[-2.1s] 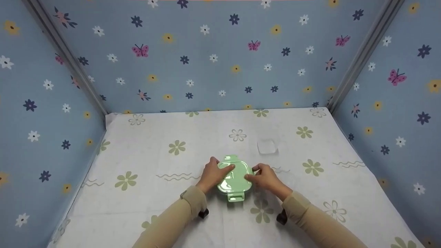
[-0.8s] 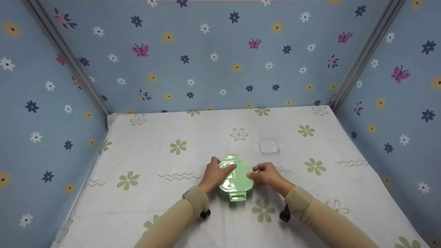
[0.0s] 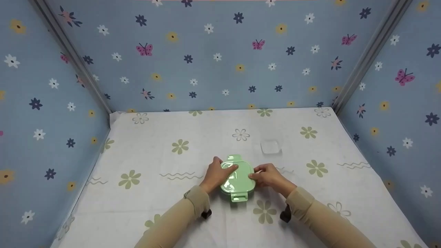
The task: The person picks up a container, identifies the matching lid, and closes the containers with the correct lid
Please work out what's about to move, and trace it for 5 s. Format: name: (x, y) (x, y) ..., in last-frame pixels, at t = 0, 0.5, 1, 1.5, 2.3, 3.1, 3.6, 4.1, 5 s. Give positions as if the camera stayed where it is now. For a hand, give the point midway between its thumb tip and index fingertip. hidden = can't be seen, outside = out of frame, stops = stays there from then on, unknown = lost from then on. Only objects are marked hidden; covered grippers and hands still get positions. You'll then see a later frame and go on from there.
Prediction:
left hand: (226, 162) (226, 162) (226, 162) (224, 161) (224, 161) (217, 165) (213, 168) (213, 172) (215, 175)
right hand: (245, 172) (245, 171) (239, 167) stops

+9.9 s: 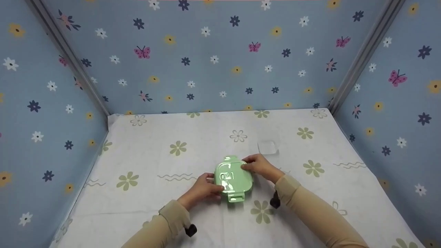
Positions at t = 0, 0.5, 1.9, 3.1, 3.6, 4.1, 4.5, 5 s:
left hand: (216, 179) (216, 179) (211, 165) (213, 155) (215, 157) (213, 156) (207, 157) (206, 161)
right hand: (236, 162) (237, 162) (241, 161) (243, 169) (242, 174) (242, 172) (246, 165) (244, 159)

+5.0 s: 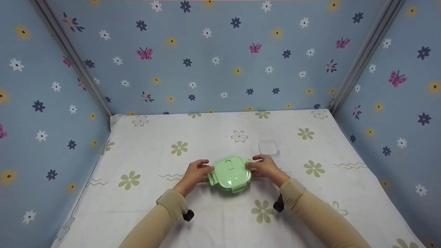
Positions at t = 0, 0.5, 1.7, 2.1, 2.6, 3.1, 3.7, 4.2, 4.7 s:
left hand: (207, 161) (208, 164) (212, 166) (213, 162) (215, 162) (217, 165) (218, 164) (220, 162) (222, 161)
right hand: (245, 159) (240, 157) (236, 159) (238, 157) (241, 160) (243, 164) (244, 166) (246, 168) (249, 169)

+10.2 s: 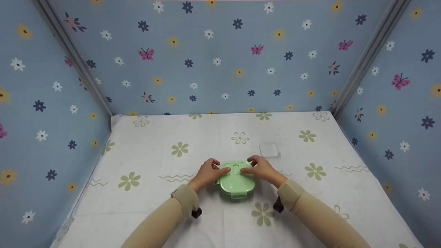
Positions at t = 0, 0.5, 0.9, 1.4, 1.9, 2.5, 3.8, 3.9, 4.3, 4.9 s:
left hand: (220, 164) (216, 169) (215, 172) (214, 175) (215, 175) stops

